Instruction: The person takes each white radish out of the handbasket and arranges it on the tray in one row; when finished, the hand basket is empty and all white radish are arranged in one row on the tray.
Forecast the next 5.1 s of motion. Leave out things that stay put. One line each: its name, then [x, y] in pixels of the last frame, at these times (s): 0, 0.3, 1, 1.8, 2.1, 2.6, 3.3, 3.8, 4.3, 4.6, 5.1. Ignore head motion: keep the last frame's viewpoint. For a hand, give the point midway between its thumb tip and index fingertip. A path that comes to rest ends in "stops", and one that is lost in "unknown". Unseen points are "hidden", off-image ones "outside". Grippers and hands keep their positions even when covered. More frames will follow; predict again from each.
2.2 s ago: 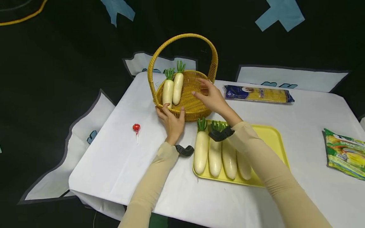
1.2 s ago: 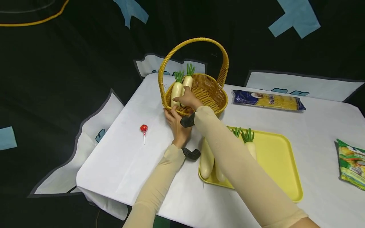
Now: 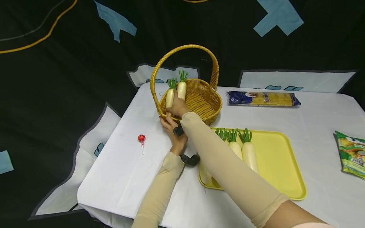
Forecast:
white radish with green leaves: [170, 99] [171, 99] [171, 95] [203, 97] [236, 115] [266, 154] [268, 165] [268, 167] [275, 169] stops
right hand: [166, 100] [167, 99] [169, 90] [202, 91] [234, 108] [262, 145] [262, 155] [261, 151] [256, 148] [250, 142] [235, 120]

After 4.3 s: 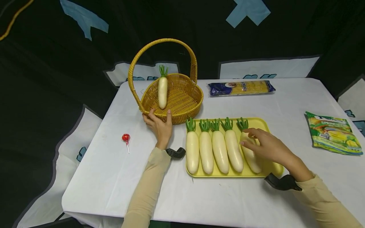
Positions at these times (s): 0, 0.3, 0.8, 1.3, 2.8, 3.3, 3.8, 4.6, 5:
right hand: [237, 136] [231, 131] [216, 111] [200, 96] [168, 86] [163, 88] [153, 91] [155, 90] [157, 89]

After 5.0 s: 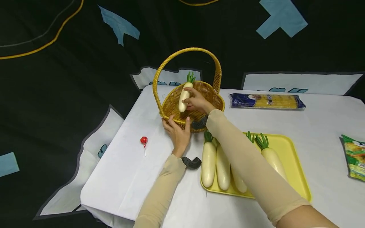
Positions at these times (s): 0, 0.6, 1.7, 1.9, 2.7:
white radish with green leaves: [185, 97] [201, 93] [293, 162] [294, 171] [291, 170]
right hand: [179, 95] [198, 91] [282, 159] [283, 166] [280, 164]

